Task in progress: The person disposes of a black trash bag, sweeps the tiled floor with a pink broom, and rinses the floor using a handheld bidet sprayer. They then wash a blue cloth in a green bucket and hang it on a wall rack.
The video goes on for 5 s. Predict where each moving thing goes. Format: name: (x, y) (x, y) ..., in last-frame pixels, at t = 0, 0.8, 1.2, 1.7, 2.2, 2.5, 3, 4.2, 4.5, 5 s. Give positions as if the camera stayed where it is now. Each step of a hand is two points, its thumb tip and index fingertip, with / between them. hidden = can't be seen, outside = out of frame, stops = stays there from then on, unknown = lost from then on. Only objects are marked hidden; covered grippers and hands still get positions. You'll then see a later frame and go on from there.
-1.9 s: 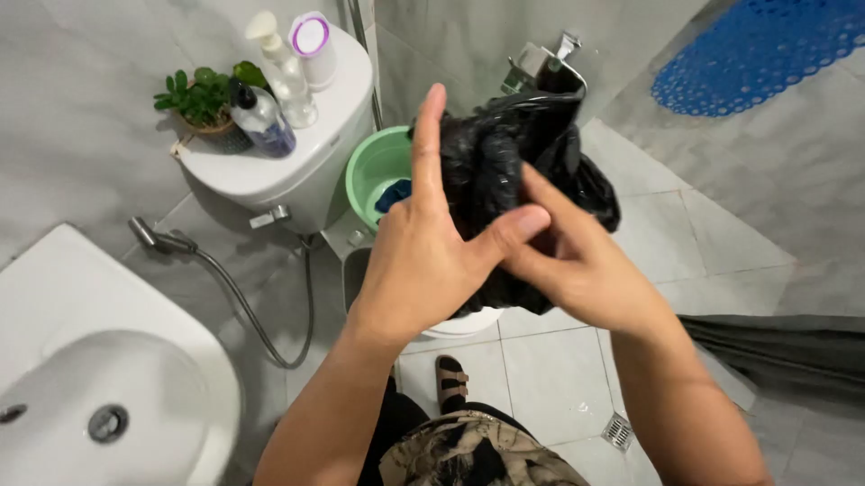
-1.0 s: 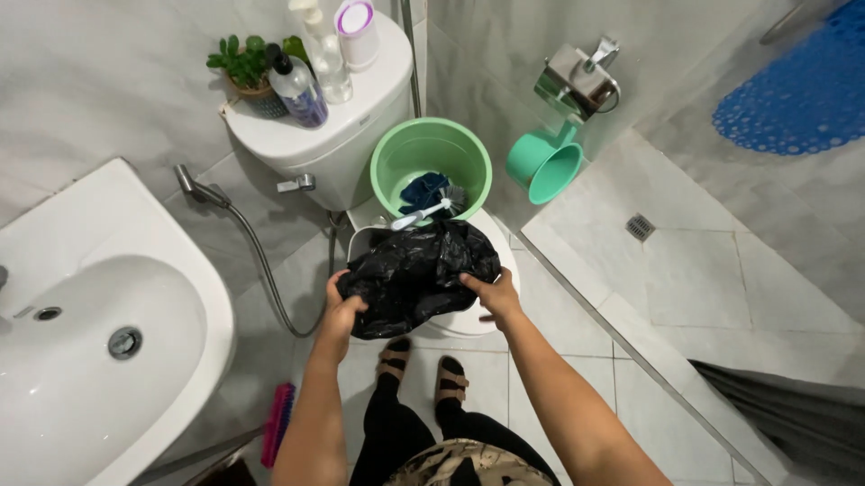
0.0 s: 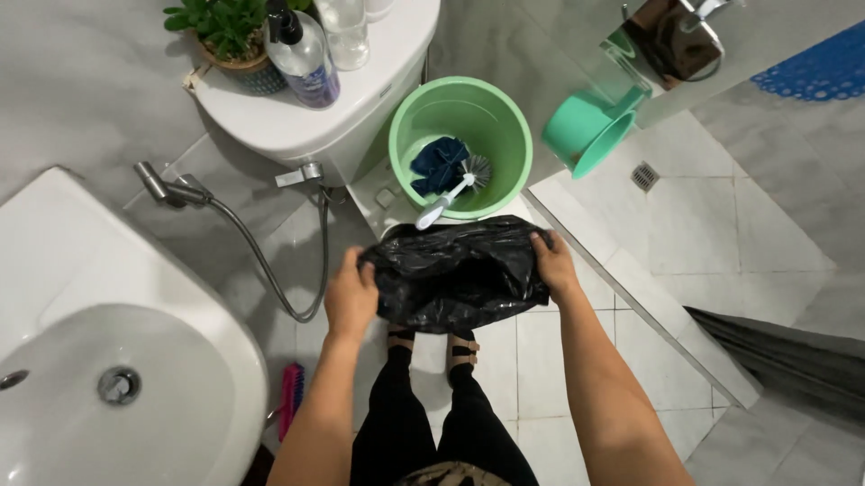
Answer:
black trash bag: (454, 275) (487, 297) (483, 288) (482, 279) (485, 285) (472, 303) (462, 285) (465, 291) (462, 294) (454, 290)
small gray trash bin: (449, 273) (449, 273) (449, 273) (449, 273) (449, 273) (449, 273) (449, 273) (466, 285) (463, 286) (455, 286)
left hand: (368, 268)/(363, 253) (432, 285)/(416, 264) (426, 259)/(420, 256) (359, 242)/(378, 249) (449, 314)/(454, 316) (439, 346)/(437, 347) (383, 322)/(397, 328) (418, 241)/(403, 245) (384, 231)/(381, 227) (381, 310)/(381, 293)
right hand: (527, 234)/(529, 236) (569, 252)/(561, 265) (543, 256)/(540, 278) (585, 301)/(565, 315) (548, 333)/(543, 327) (522, 354)/(528, 343) (547, 340)/(557, 316) (539, 271)/(535, 276) (565, 261)/(554, 265) (563, 315)/(521, 303)

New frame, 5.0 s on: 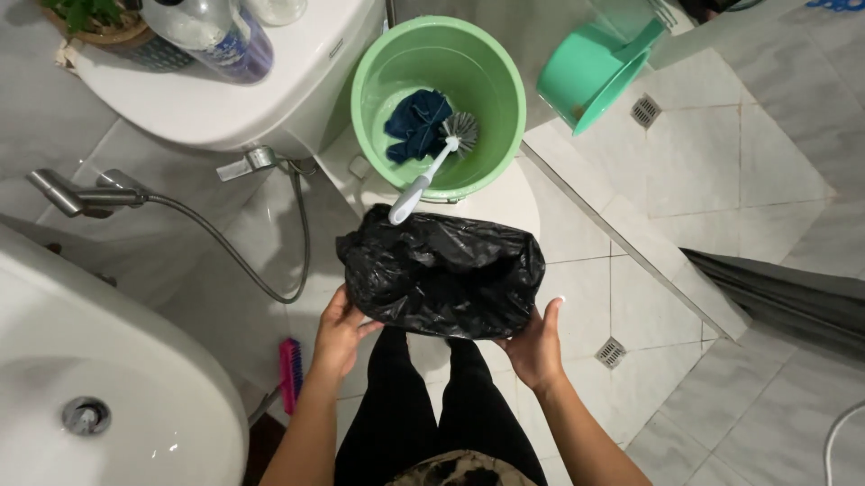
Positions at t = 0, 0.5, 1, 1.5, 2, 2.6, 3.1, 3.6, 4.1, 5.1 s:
black trash bag: (443, 274) (439, 281) (428, 291) (344, 427) (319, 478) (336, 444) (340, 448) (292, 442) (270, 394) (204, 398)
small gray trash bin: (443, 279) (442, 282) (431, 290) (350, 420) (327, 467) (340, 439) (343, 444) (296, 437) (275, 389) (213, 393)
pink broom with gray handle: (289, 377) (289, 377) (289, 377) (289, 377) (183, 404) (381, 430) outside (255, 474) outside outside
left hand: (364, 301)/(363, 281) (371, 332)/(376, 330) (382, 398)/(383, 396) outside outside outside outside outside outside outside
right hand: (564, 297)/(517, 282) (530, 286)/(541, 274) (506, 295)/(505, 264) (421, 412)/(413, 408) (397, 460)/(392, 453) (402, 429)/(394, 422) (403, 429)/(404, 421) (353, 426)/(355, 420) (331, 386)/(325, 380) (268, 414)/(259, 397)

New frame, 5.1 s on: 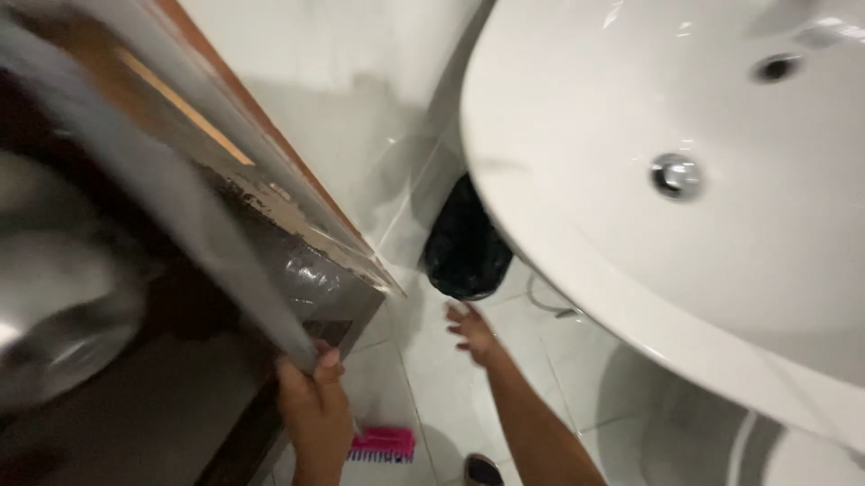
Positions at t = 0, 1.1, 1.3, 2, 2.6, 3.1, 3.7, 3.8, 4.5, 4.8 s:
pink broom with gray handle: (291, 337) outside outside outside outside outside outside outside outside outside
left hand: (327, 366)/(325, 355) outside outside outside outside outside outside outside outside outside

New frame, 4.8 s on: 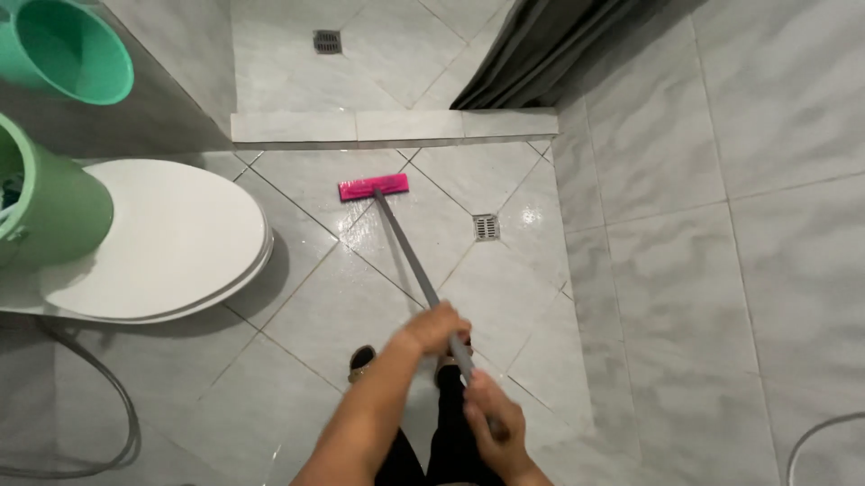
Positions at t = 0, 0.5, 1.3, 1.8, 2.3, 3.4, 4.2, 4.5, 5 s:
pink broom with gray handle: (422, 281) (463, 281) (264, 190) (119, 330) outside outside outside stops
white toilet brush: (8, 211) (8, 211) (8, 211) (8, 211) (8, 211) (8, 211) (8, 211) (3, 224) outside
left hand: (455, 345)/(455, 342) (500, 323)/(526, 315) (266, 210)/(261, 203) (60, 329)/(46, 334) outside outside outside outside outside
right hand: (467, 410)/(467, 406) (577, 362)/(564, 353) (182, 192)/(180, 142) (168, 265)/(127, 235) (14, 292)/outside (31, 217)/(33, 210) outside outside outside

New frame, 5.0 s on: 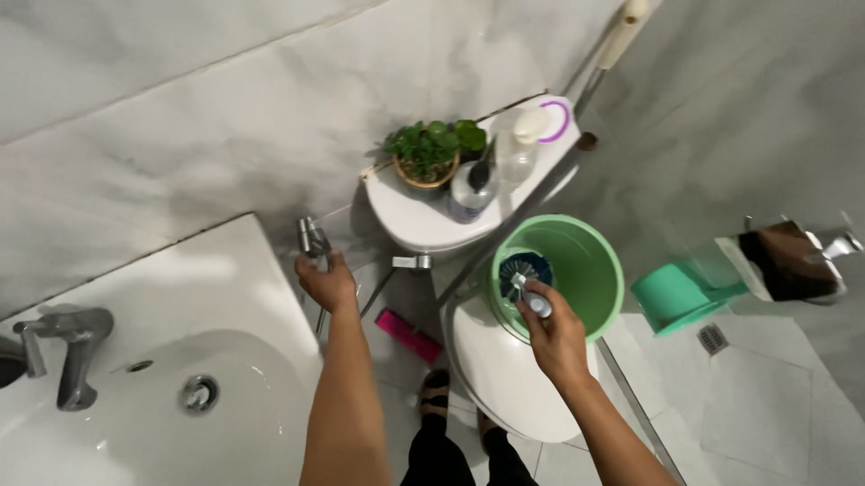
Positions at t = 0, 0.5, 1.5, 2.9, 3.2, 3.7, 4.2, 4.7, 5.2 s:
white toilet brush: (528, 292) (488, 294) (567, 295) (570, 182) (557, 184) (534, 191) (526, 190) hidden hidden
chrome bidet sprayer: (314, 242) (312, 242) (464, 325) (591, 173) (591, 174) (572, 183) (566, 187) (575, 187) (642, 202)
left hand: (336, 251)/(304, 256) (325, 238)/(309, 242) (497, 337)/(478, 318) (591, 180)/(575, 193) (588, 185)/(577, 201) (565, 199)/(560, 204) (560, 200)/(555, 205) (568, 203)/(566, 202) (640, 205)/(618, 229)
right hand: (517, 309)/(525, 288) (470, 303)/(469, 281) (565, 297)/(575, 279) (569, 183)/(576, 168) (558, 183)/(562, 173) (536, 195)/(534, 179) (530, 192)/(527, 177) (536, 227)/(530, 226) (613, 274)/(607, 249)

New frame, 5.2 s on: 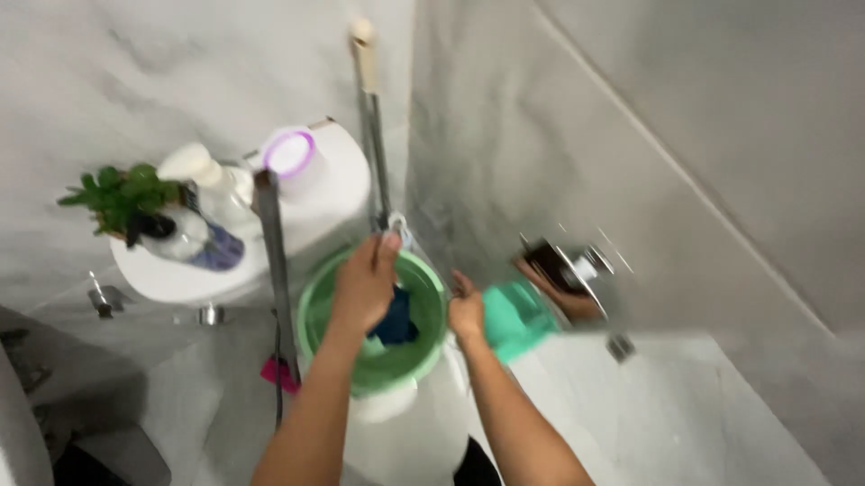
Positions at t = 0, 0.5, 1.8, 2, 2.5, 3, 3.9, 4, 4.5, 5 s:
chrome bidet sprayer: (389, 235) (453, 273) (468, 361) (442, 346) (399, 215) (382, 188) (397, 198) (402, 199) (397, 205) (385, 213)
metal mop with cream grip: (374, 128) (374, 128) (374, 128) (374, 128) (374, 128) (374, 128) (399, 139) (399, 139) (401, 146) (378, 130)
left hand: (396, 238)/(396, 263) (457, 282)/(456, 292) (471, 380)/(476, 374) (449, 364)/(444, 350) (405, 226)/(408, 239) (388, 193)/(385, 207) (398, 200)/(409, 219) (402, 202)/(413, 218) (399, 208)/(411, 224) (387, 215)/(388, 227)
right hand: (459, 302)/(455, 275) (514, 417)/(495, 388) (549, 412)/(524, 388) (521, 369)/(503, 340) (434, 220)/(433, 206) (387, 178)/(404, 164) (391, 125)/(393, 116) (392, 130)/(390, 119) (394, 141)/(390, 132) (396, 150)/(409, 143)

